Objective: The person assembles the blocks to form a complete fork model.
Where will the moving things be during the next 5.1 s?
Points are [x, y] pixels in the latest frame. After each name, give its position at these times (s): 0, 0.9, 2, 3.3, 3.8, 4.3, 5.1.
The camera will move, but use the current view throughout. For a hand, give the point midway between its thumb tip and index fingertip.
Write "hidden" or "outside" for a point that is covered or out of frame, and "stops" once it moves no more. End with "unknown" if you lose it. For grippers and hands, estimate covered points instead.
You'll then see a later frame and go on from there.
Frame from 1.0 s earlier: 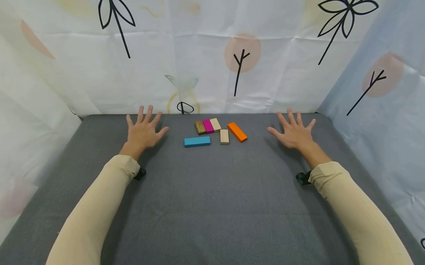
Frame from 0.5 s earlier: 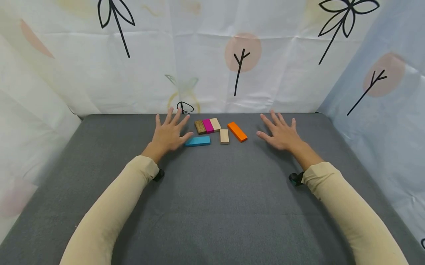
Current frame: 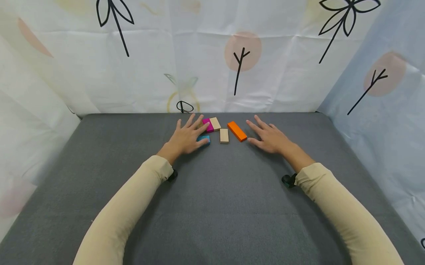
light wooden block: [224, 135] [224, 136] hidden [223, 157] [225, 162] [227, 166] [229, 171]
long orange block: [237, 131] [237, 131] [238, 137] [239, 143] [236, 143] [230, 145] [226, 149]
right hand: [248, 131] [237, 139] [238, 149] [241, 141] [237, 144] [231, 148] [226, 152]

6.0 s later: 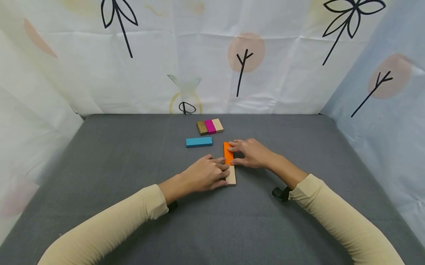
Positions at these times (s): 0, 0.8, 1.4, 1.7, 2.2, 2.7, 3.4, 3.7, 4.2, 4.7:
long blue block: [199, 142] [199, 142] [199, 142] [199, 142] [199, 142] [199, 142] [201, 142] [206, 141] [215, 140] [221, 139]
left hand: [229, 180] [228, 181] [228, 182] [228, 181] [225, 181] [207, 158] [190, 150] [196, 149] [205, 148] [211, 147]

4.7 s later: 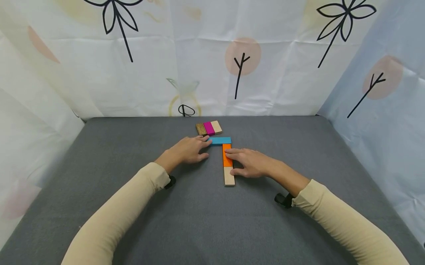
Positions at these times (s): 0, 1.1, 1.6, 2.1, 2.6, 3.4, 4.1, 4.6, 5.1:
long blue block: [219, 141] [226, 140] stops

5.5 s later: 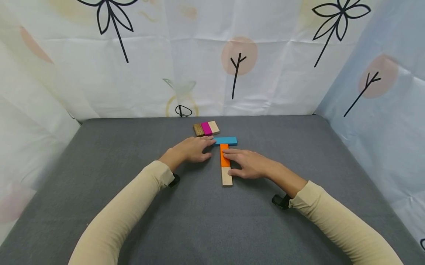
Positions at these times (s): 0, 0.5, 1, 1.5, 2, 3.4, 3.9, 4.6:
light wooden block: [214, 127] [214, 127] [214, 127] [214, 127] [219, 128] [232, 130] stops
left hand: [213, 148] [213, 144] [212, 129] [214, 135] [217, 136] [234, 136] unknown

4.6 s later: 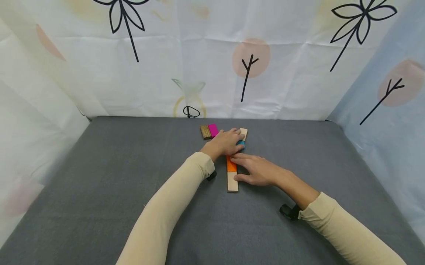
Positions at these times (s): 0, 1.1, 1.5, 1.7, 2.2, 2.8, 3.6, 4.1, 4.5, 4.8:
magenta block: [213, 130] [213, 130] [215, 131] [215, 131] [220, 131] [226, 133] [230, 133] stops
left hand: [244, 140] [213, 131] [212, 132] [213, 131] [218, 131] [224, 132] [228, 133] stops

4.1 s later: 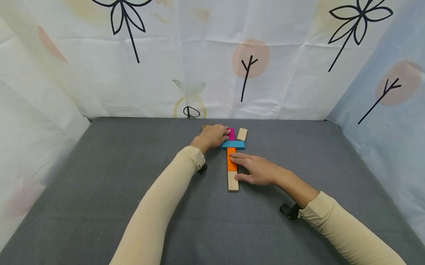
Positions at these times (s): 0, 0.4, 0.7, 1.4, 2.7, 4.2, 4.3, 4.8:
dark brown wooden block: [205, 130] [205, 130] [205, 130] [205, 130] [207, 132] [219, 134] stops
left hand: [229, 134] [229, 134] [228, 133] [201, 129] [204, 131] [216, 134] stops

